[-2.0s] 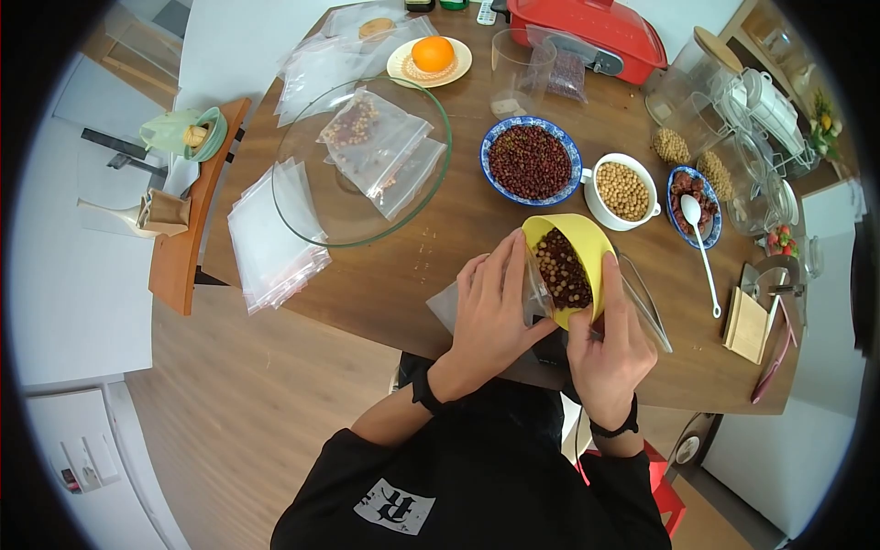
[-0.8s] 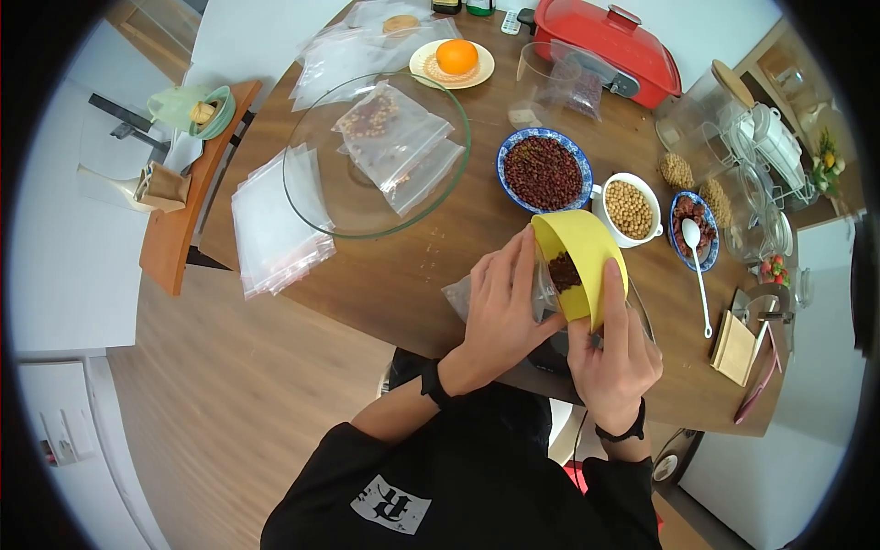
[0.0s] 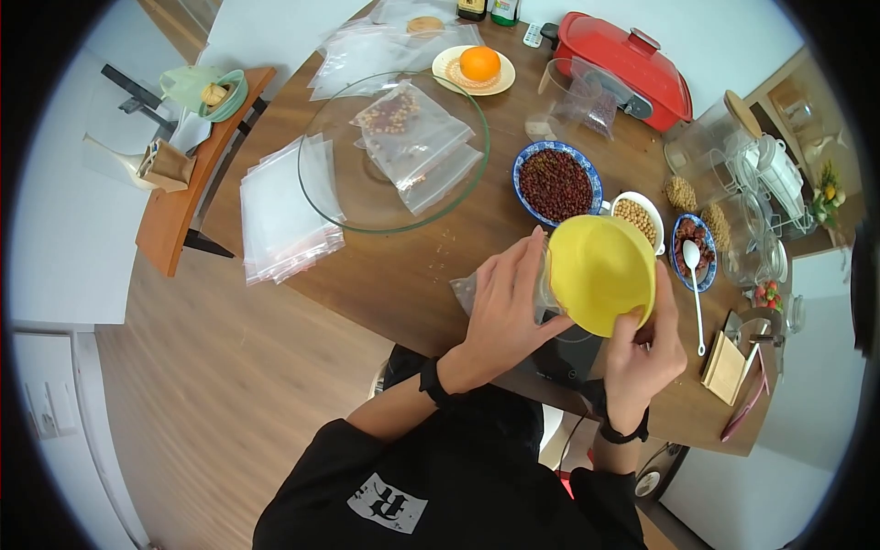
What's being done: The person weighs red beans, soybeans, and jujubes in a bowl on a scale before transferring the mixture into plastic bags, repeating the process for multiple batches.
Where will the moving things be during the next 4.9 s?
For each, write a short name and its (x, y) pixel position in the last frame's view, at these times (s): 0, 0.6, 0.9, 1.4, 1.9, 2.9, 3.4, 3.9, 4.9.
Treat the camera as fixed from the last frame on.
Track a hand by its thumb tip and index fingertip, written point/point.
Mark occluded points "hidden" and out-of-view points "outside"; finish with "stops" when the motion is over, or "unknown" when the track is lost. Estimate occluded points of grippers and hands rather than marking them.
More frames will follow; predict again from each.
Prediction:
yellow bowl: (601, 274) (586, 313) stops
clear zip bag with bean mixture: (529, 293) (499, 298) (486, 312) (485, 341) (456, 329) (481, 345) (475, 352) (479, 361) (353, 64)
left hand: (570, 317)/(535, 230) (542, 332)/(475, 262) (488, 368)/(459, 288) (437, 316)/(430, 314) (417, 312)/(417, 306) (466, 343)/(462, 337) (430, 334)/(438, 336) (443, 357)/(458, 357) (287, 32)/(277, 45)
right hand: (634, 306)/(657, 264) (608, 335)/(617, 314) (508, 364)/(519, 332) (532, 376)/(528, 360) (553, 345)/(566, 316) (492, 365)/(498, 357) (493, 376)/(508, 371) (496, 379)/(509, 374) (645, 365)/(647, 378)

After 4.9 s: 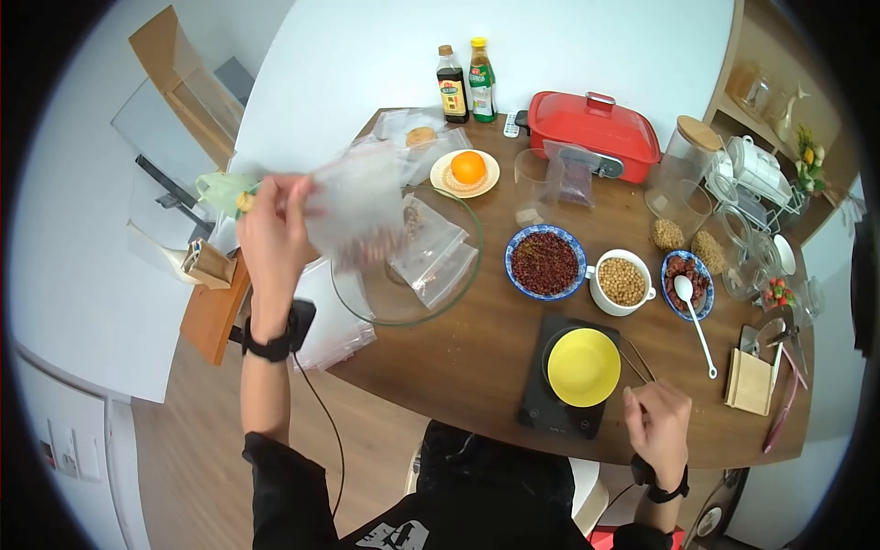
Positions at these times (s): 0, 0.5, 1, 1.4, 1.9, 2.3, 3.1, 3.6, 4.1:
clear zip bag with bean mixture: (357, 209) (430, 221) (437, 224) (441, 227) (451, 224) stops
white long-handled spoon: (696, 320) (696, 320) (694, 316) (715, 310) (724, 310) (737, 290) (719, 309) (715, 303) (712, 312)
left hand: (311, 184)/(306, 192) (423, 222)/(414, 201) (437, 235)/(440, 206) (442, 239)/(445, 205) (443, 257)/(447, 207) (515, 402)/(521, 348) (545, 417)/(543, 359) stops
right hand: (629, 395)/(635, 407) (689, 377)/(695, 376) (696, 347)/(705, 348) (728, 337)/(730, 344) (736, 334)/(738, 338) (750, 316)/(753, 319) (733, 333)/(735, 330) (726, 330)/(725, 333) (730, 339)/(732, 339)

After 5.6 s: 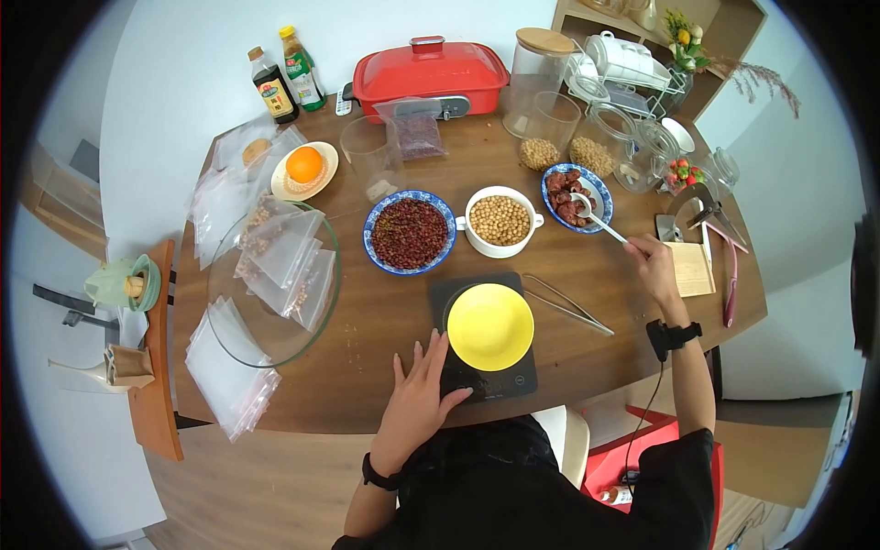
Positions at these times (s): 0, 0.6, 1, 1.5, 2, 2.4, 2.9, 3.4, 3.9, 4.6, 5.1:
white long-handled spoon: (602, 224) (596, 225) (599, 222) (595, 240) (552, 306) (576, 282) (579, 280) (537, 302) (518, 221) (541, 216) (525, 323)
dried red jujube: hidden (548, 258) (548, 258) (548, 258) (548, 258) (545, 263) (555, 262) (492, 347) stops
dried red jujube: hidden hidden hidden (569, 212) (501, 316) stops
dried red jujube: hidden hidden hidden (569, 223) (476, 349) stops
right hand: (627, 245)/(628, 240) (618, 246)/(613, 255) (622, 245)/(616, 254) (629, 268)/(622, 277) (607, 333)/(598, 323) (606, 299)/(608, 294) (606, 305)/(600, 313) (599, 331)/(586, 319) (556, 231)/(543, 222) (580, 235)/(570, 233) (590, 347)/(563, 324)

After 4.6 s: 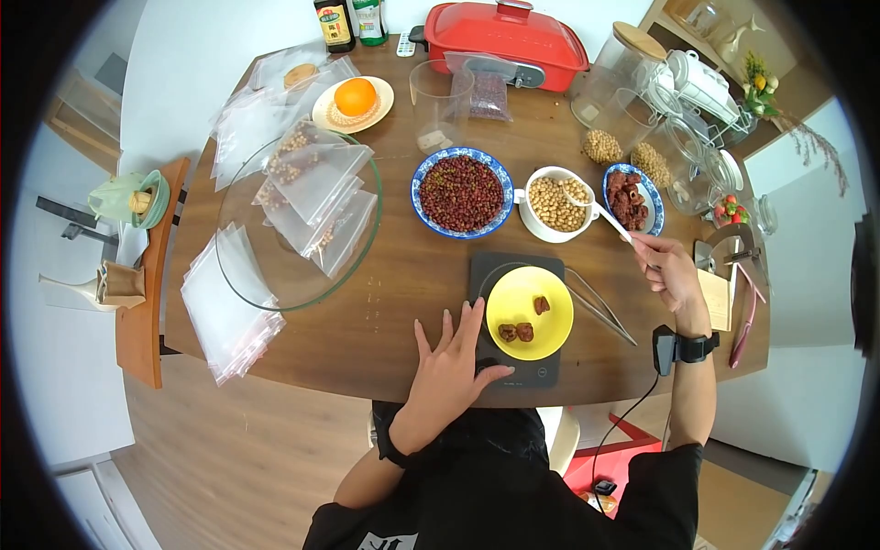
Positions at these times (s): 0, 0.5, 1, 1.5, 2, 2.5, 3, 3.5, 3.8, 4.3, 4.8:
white long-handled spoon: (602, 212) (568, 317) (599, 228) (582, 221) (601, 293) (595, 256) (571, 221) (614, 248) (579, 317) (574, 241) (502, 210)
right hand: (637, 242)/(625, 236) (625, 357)/(608, 329) (650, 268)/(631, 238) (612, 245)/(603, 239) (640, 322)/(629, 313) (656, 308)/(635, 272) (602, 247)/(595, 240) (649, 283)/(638, 273) (635, 354)/(616, 329) (616, 272)/(606, 258) (546, 225)/(531, 215)

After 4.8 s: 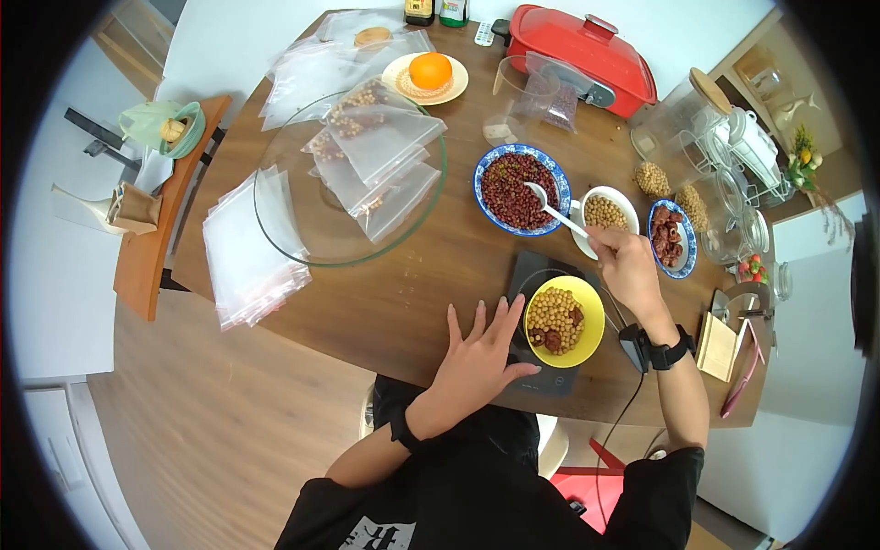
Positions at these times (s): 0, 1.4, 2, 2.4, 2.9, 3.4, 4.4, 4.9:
yellow bowl: (564, 320) (564, 320) (564, 320) (564, 320) (564, 321) (560, 328) (538, 324) (538, 324)
white long-handled spoon: (560, 216) (616, 289) (554, 210) (579, 204) (606, 336) (627, 285) (552, 216) (561, 228)
right hand: (598, 240)/(586, 228) (668, 339)/(655, 307) (592, 232)/(581, 218) (614, 237)/(603, 226) (658, 376)/(645, 354) (654, 324)/(648, 309) (578, 253)/(581, 233) (598, 270)/(604, 243)

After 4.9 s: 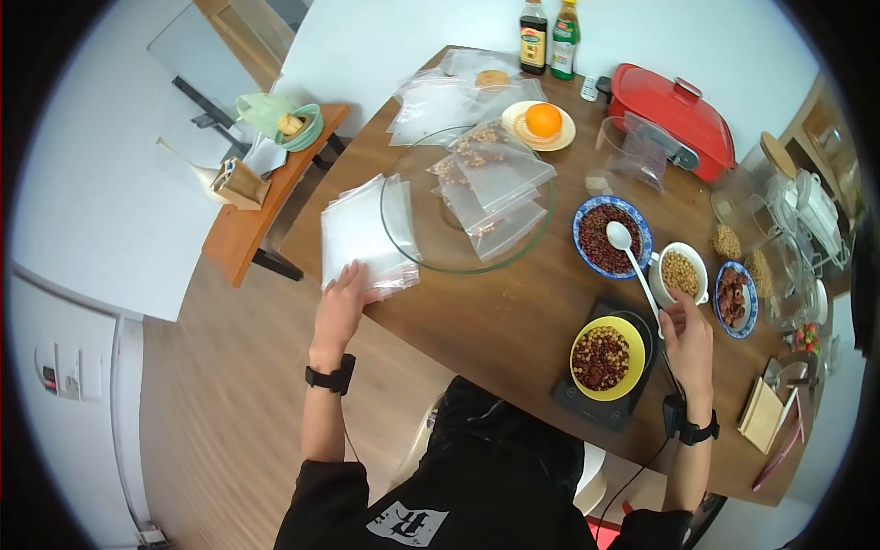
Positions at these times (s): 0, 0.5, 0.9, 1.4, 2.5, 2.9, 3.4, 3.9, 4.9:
empty clear zip bag: (364, 236) (367, 239) (288, 240) (565, 307) (580, 321) (578, 328) (571, 334) (564, 338) (536, 324)
left hand: (370, 291)/(361, 265) (381, 296)/(373, 275) (288, 273)/(294, 265) (556, 390)/(571, 343) (553, 410)/(581, 359) (553, 412)/(580, 360) (552, 402)/(577, 363) (549, 393)/(550, 387) (527, 382)/(522, 385)
right hand: (666, 315)/(674, 292) (688, 345)/(696, 325) (675, 357)/(682, 338) (564, 386)/(569, 373) (568, 396)/(573, 384) (569, 398)/(572, 388) (568, 394)/(566, 386) (568, 398)/(571, 390) (541, 386)/(550, 363)

